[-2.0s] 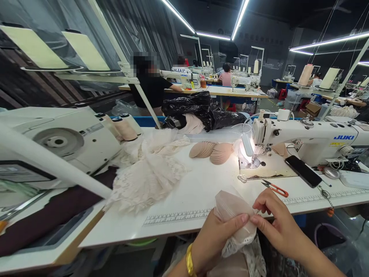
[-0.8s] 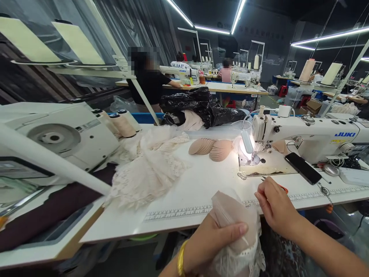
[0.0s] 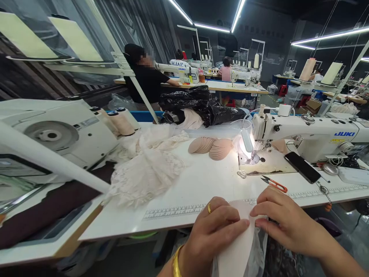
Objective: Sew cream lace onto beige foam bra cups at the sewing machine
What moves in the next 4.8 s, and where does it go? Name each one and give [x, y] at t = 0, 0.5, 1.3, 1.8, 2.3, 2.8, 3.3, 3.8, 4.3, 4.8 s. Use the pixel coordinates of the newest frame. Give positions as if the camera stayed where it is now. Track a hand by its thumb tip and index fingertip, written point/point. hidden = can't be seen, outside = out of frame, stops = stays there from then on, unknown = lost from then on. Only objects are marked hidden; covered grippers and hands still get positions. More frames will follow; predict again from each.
cream lace garment with foam cup: [239, 242] [237, 244] [231, 224] [238, 231] [236, 230] [237, 230] [237, 230] [237, 233] [241, 243] [228, 227]
left hand: [238, 225]/[249, 221] [236, 225]/[247, 221] [223, 205]/[233, 198] [244, 223]/[248, 213] [249, 222]/[249, 215] [249, 222]/[250, 217] [248, 220]/[249, 211] [251, 220]/[252, 221] [251, 223]/[243, 227] [228, 191]/[229, 195]
right hand: [258, 220]/[250, 219] [260, 218]/[259, 227] [282, 244]/[286, 251] [261, 194]/[256, 192] [252, 213]/[252, 220] [254, 213]/[256, 219] [261, 204]/[261, 209] [253, 211]/[253, 221] [257, 219]/[256, 229] [254, 232]/[257, 242]

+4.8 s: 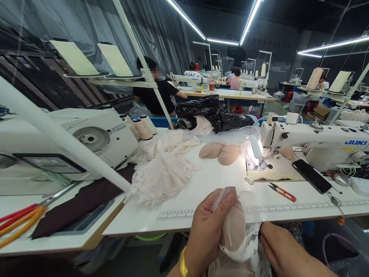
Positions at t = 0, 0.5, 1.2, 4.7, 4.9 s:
cream lace garment with foam cup: [238, 231] [252, 238] [236, 227] [257, 175] [255, 175]
orange thread snips: [284, 192] [284, 192] [281, 191] [294, 176] [294, 176]
left hand: [239, 195]/[239, 199] [256, 212]/[247, 224] [240, 199]/[233, 210] unknown
right hand: [263, 239]/[266, 250] [260, 224]/[254, 219] [288, 191]/[285, 185] [265, 169]/[261, 172] [265, 171]/[259, 171]

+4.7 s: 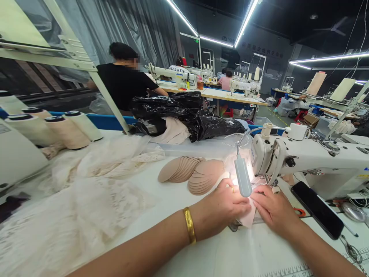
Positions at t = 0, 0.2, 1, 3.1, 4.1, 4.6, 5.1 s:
cream lace garment with foam cup: [247, 209] [245, 212] [245, 205] [248, 203] [246, 202] [243, 194] [236, 172]
right hand: [259, 201]/[253, 203] [258, 202]/[250, 201] [262, 203]/[251, 203] [266, 196]/[259, 195] [261, 213]/[257, 220] [259, 206]/[252, 207] [258, 203]/[251, 199]

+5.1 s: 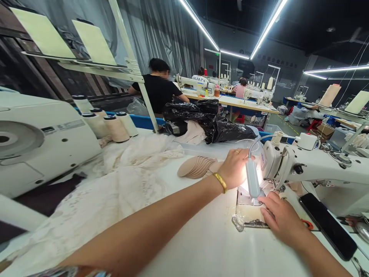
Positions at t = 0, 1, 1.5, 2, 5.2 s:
cream lace garment with foam cup: [245, 175] [240, 187] [243, 183] [235, 201] hidden
cream lace fabric piece: [115, 200] [115, 200] [115, 200] [115, 200] [25, 235]
left hand: [249, 170]/[251, 170] [239, 210]/[245, 212] [245, 208]/[245, 209] [240, 221]/[242, 219] outside/[6, 254]
right hand: [265, 208]/[258, 204] [264, 207]/[258, 206] [267, 212]/[260, 207] [253, 226]/[245, 204] unknown

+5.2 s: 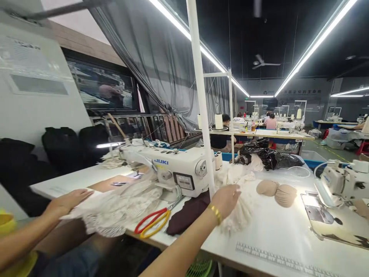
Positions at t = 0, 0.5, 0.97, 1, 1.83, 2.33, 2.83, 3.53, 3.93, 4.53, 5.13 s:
cream lace fabric piece: [238, 199] [250, 185] [260, 173] [261, 180] [298, 217] [293, 225] [279, 211] stops
orange thread snips: hidden hidden [356, 230] [355, 230] [350, 238] outside outside outside outside outside outside

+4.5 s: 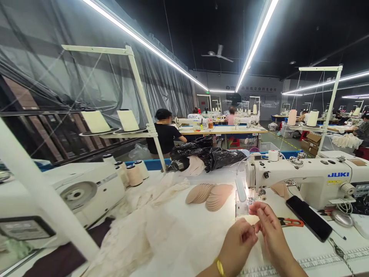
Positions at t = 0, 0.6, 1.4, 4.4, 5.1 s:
orange thread snips: [290, 222] [288, 221] [285, 219] [286, 215] [286, 215]
left hand: [255, 240]/[251, 242] [245, 204]/[246, 213] [252, 218]/[251, 229] [248, 204]/[247, 212] [249, 204]/[246, 211]
right hand: [259, 209]/[253, 208] [262, 199]/[264, 204] [286, 220]/[283, 221] unknown

